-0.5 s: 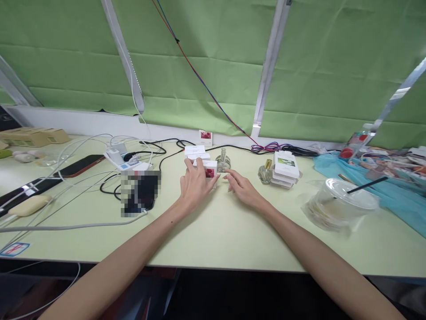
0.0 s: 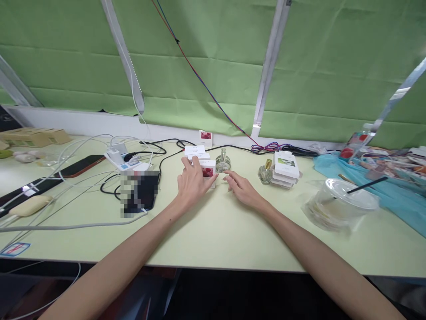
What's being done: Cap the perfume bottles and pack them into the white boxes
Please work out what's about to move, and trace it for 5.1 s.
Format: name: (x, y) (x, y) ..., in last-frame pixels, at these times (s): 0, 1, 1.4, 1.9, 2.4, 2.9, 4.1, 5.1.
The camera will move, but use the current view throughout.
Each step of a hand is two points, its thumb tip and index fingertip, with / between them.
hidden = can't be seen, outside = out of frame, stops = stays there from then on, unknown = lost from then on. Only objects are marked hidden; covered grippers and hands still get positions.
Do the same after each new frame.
white box with red flower picture: (206, 172) (203, 170) (200, 169) (199, 169) stops
left hand: (215, 173)/(197, 162) (211, 172)/(196, 154) (211, 179)/(212, 157) (212, 181)/(211, 158) (213, 177)/(211, 159) (208, 177)/(207, 160) (215, 172)/(209, 155) (230, 198)/(230, 202)
right hand: (226, 176)/(222, 173) (225, 178)/(221, 174) (225, 178)/(221, 174) (225, 178)/(220, 175) (225, 179)/(220, 175) (224, 179)/(220, 176) (224, 180)/(218, 182) (251, 162)/(250, 161)

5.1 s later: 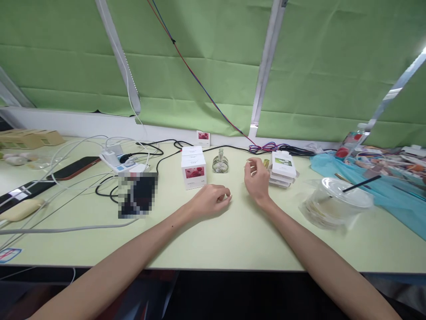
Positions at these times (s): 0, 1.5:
right hand: (248, 163)/(247, 161) (273, 161)/(276, 155)

